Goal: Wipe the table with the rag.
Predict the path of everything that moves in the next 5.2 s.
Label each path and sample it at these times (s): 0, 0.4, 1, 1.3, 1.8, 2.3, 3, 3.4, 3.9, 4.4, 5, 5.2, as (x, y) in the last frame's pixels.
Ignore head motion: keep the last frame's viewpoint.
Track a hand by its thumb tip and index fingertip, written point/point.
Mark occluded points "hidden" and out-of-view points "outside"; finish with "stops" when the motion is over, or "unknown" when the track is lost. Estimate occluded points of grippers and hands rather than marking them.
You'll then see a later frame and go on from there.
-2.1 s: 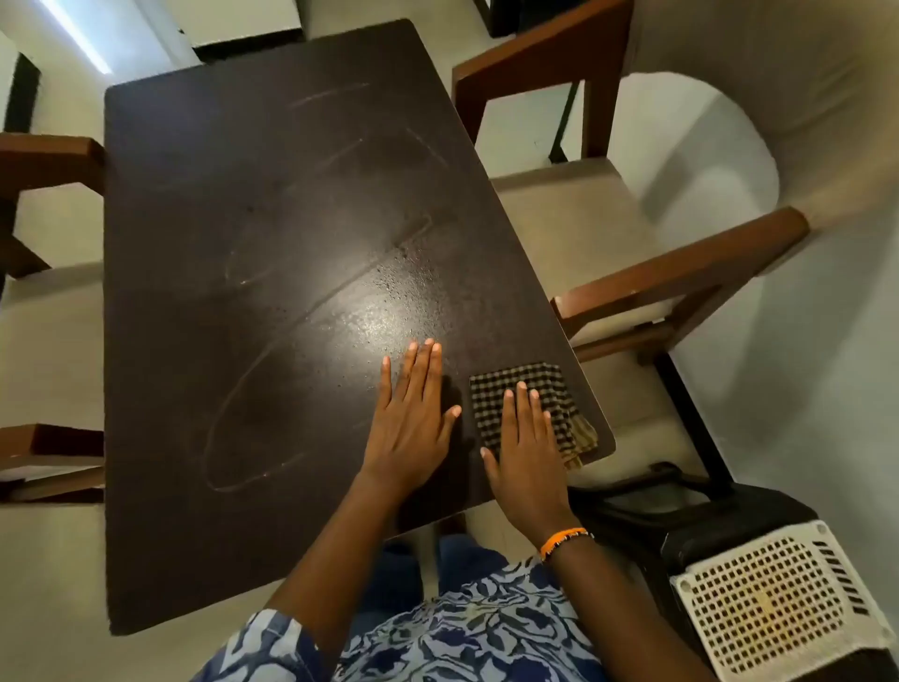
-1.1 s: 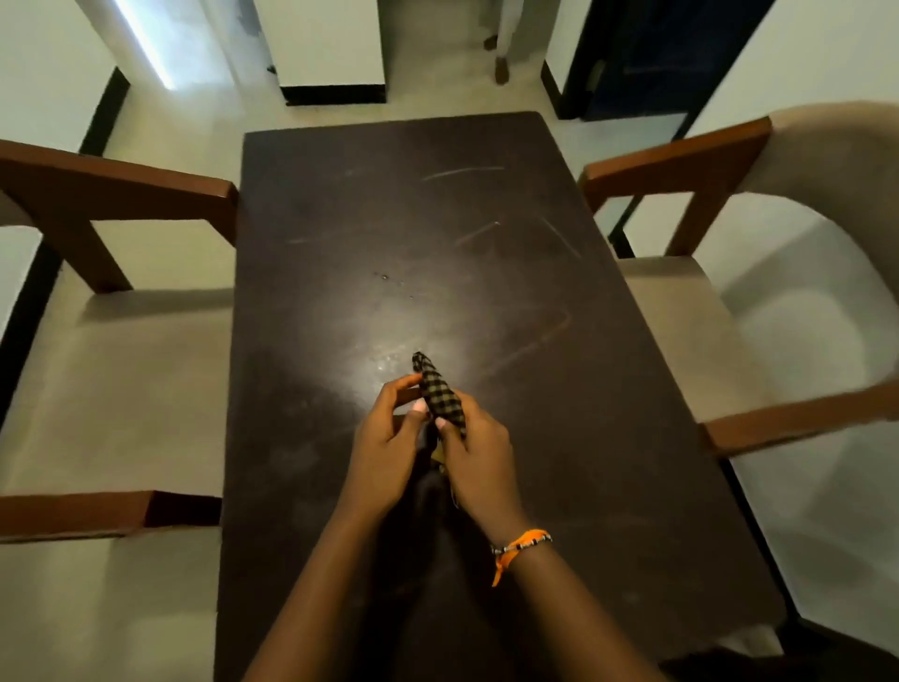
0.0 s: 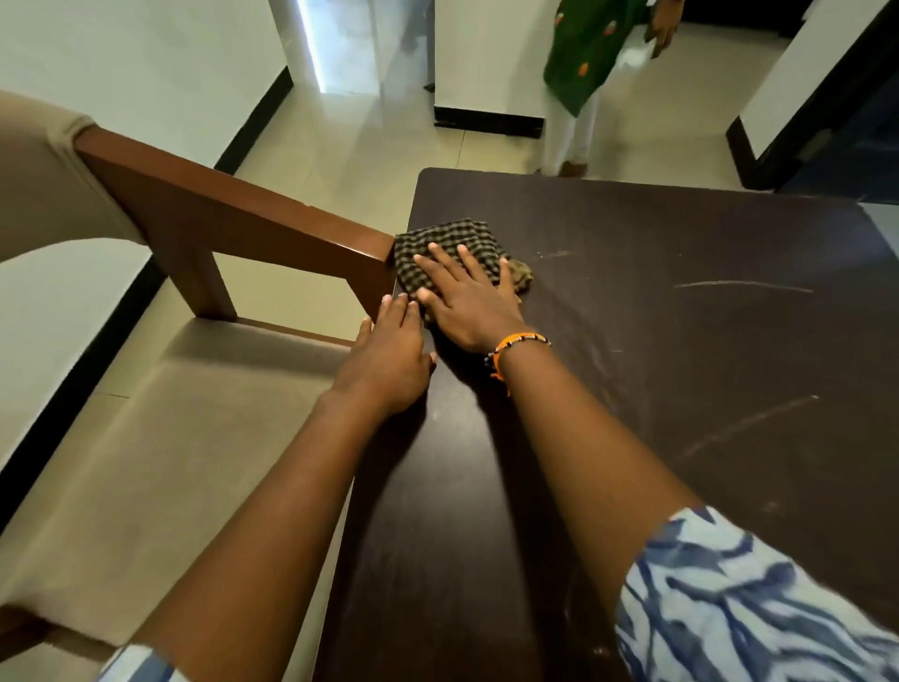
checkered rag: (452, 259) (637, 237) (500, 199) (595, 200) (439, 209) (667, 240) (637, 251) (872, 280) (661, 203) (632, 195) (865, 224) (890, 255)
left hand: (432, 346)/(413, 286) (473, 352)/(432, 305) (472, 353)/(435, 304) (473, 348)/(437, 281) (472, 353)/(435, 302) (474, 348)/(436, 311) (595, 331)/(560, 261) (658, 351)/(624, 316) (659, 350)/(636, 309) (650, 349)/(622, 302) (721, 386)/(678, 322) (723, 385)/(678, 316)
right hand: (422, 287)/(418, 251) (605, 250)/(617, 222) (485, 223)/(478, 190) (563, 209)/(570, 177) (427, 235)/(409, 202) (636, 254)/(645, 222) (616, 283)/(609, 242) (822, 288)/(832, 256) (636, 225)/(628, 189) (587, 217)/(585, 182) (822, 228)/(830, 199) (846, 260)/(855, 228)

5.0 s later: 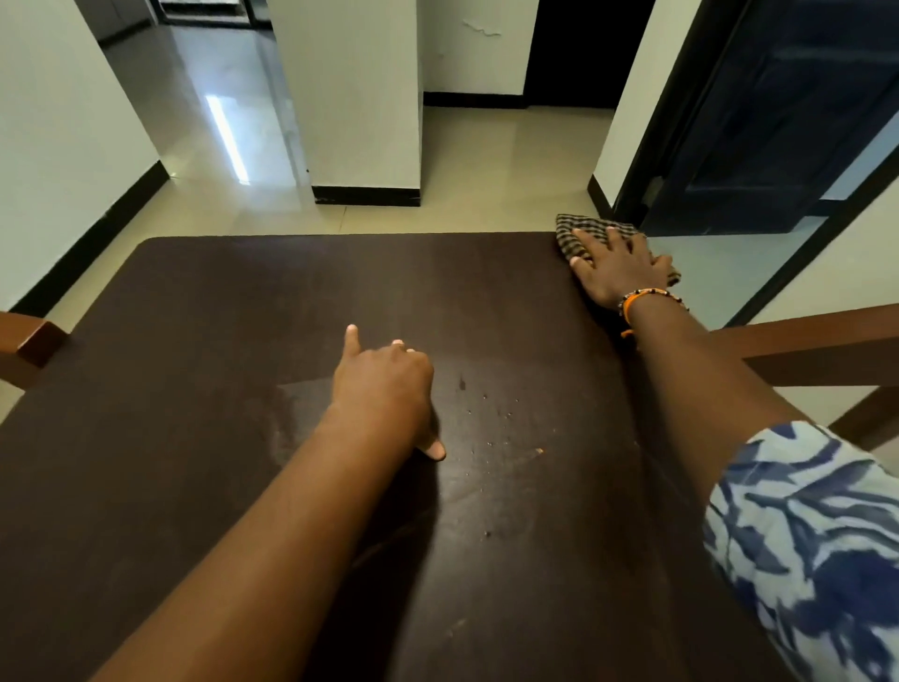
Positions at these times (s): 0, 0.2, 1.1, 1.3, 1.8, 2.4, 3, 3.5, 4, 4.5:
checkered rag: (607, 249) (624, 276) (440, 362) (571, 359) (482, 390) (708, 419) (272, 415) (459, 389) (104, 404) (133, 354)
left hand: (445, 450)/(409, 377) (444, 449)/(408, 370) (428, 474)/(379, 379) (421, 496)/(380, 417) (417, 495)/(372, 428) (422, 497)/(372, 433) (168, 565)/(156, 434) (139, 597)/(138, 484) outside outside
right hand: (572, 257)/(579, 229) (588, 287)/(596, 254) (403, 380)/(398, 333) (543, 367)/(538, 322) (438, 409)/(443, 353) (665, 423)/(675, 376) (222, 451)/(230, 388) (410, 399)/(425, 350) (42, 441)/(54, 384) (67, 374)/(91, 330)

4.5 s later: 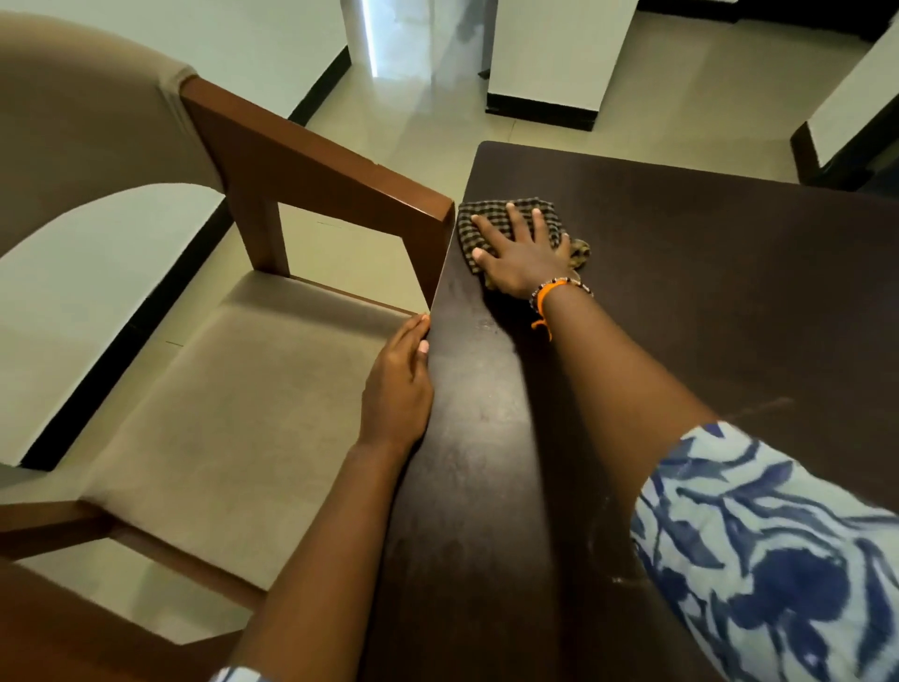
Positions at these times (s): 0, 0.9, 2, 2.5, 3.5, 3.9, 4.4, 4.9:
checkered rag: (514, 239) (570, 320) (625, 338) (575, 358) (803, 399) (860, 397) (851, 363) outside
left hand: (423, 338)/(425, 308) (444, 381)/(424, 339) (489, 463)/(423, 351) (549, 454)/(481, 335) (719, 513)/(702, 380) (798, 529)/(762, 387) (797, 534)/(779, 400) (797, 529)/(780, 400)
right hand: (477, 245)/(480, 214) (533, 335)/(533, 289) (586, 351)/(588, 306) (533, 378)/(529, 326) (745, 403)/(754, 351) (820, 410)/(817, 359) (804, 372)/(808, 320) outside

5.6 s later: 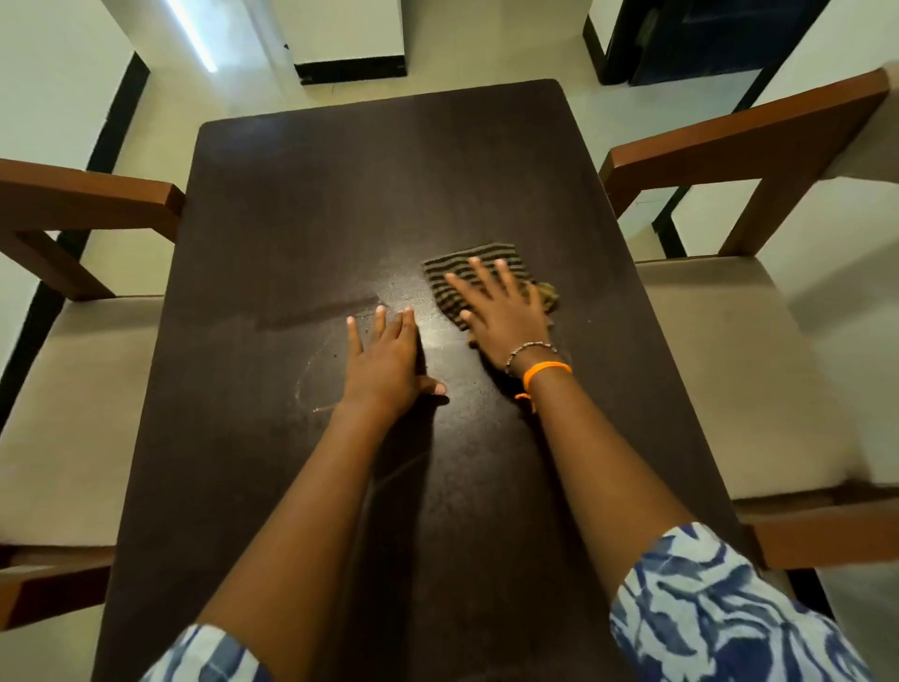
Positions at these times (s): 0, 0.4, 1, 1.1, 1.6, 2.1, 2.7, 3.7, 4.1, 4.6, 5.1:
checkered rag: (482, 285) (622, 286) (546, 300) (595, 298) (564, 300) (557, 295) (443, 316) (347, 328) (225, 344) (316, 309) (200, 293)
left hand: (446, 384)/(406, 299) (450, 407)/(420, 316) (451, 408)/(420, 317) (450, 409)/(420, 317) (451, 408)/(420, 316) (450, 408)/(419, 316) (350, 415)/(304, 323) (238, 461)/(189, 379) (192, 466)/(135, 393) (190, 458)/(135, 390) (178, 461)/(133, 401)
right hand: (465, 310)/(450, 270) (586, 298)/(595, 256) (526, 322)/(519, 277) (569, 316)/(572, 273) (517, 302)/(532, 261) (522, 303)/(528, 259) (398, 324)/(411, 281) (305, 333)/(314, 290) (190, 369)/(186, 328) (276, 316)/(283, 276) (157, 314)/(158, 279)

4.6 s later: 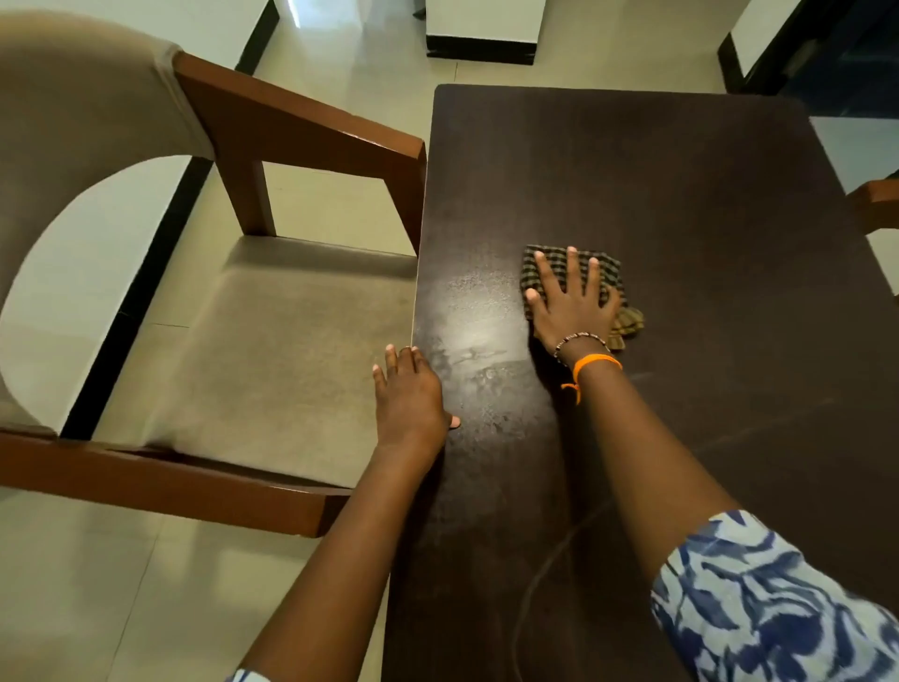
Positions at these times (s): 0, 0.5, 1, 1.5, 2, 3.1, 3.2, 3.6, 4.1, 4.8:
checkered rag: (575, 290) (454, 253) (461, 352) (558, 365) (524, 367) (686, 392) (754, 402) (853, 424) (765, 375) outside
left hand: (456, 411)/(409, 336) (452, 412)/(405, 346) (396, 420)/(391, 385) (447, 505)/(418, 406) (460, 486)/(414, 385) (638, 508)/(615, 384) (676, 513)/(650, 386) (695, 519)/(675, 397) (738, 521)/(725, 407) (792, 513)/(809, 421)
right hand: (533, 289)/(542, 252) (414, 266)/(413, 231) (429, 380)/(421, 334) (509, 367)/(522, 322) (489, 391)/(484, 344) (643, 409)/(646, 360) (708, 411)/(717, 362) (793, 409)/(825, 371) (721, 391)/(721, 344) (866, 368)/(878, 323)

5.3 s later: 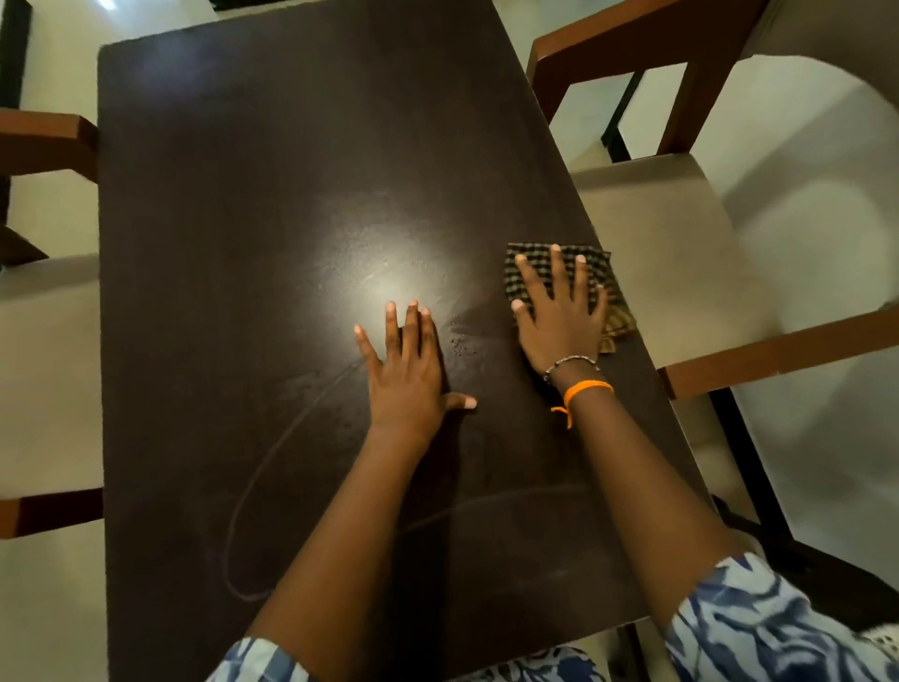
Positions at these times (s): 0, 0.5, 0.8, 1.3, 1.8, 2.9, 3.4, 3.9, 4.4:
checkered rag: (562, 290) (490, 310) (595, 289) (462, 325) (612, 306) (447, 350) (239, 394) (262, 396) (224, 400)
left hand: (476, 391)/(419, 301) (439, 415)/(385, 323) (438, 412)/(403, 321) (436, 416)/(405, 324) (441, 417)/(401, 324) (243, 488)/(199, 398) (137, 506)/(97, 450) (112, 512)/(120, 450) (136, 498)/(105, 437)
right hand: (518, 302)/(524, 255) (461, 344)/(446, 298) (564, 304)/(568, 258) (432, 359)/(421, 312) (577, 322)/(587, 276) (417, 371)/(421, 317) (198, 424)/(194, 363) (235, 424)/(222, 366) (186, 424)/(184, 367)

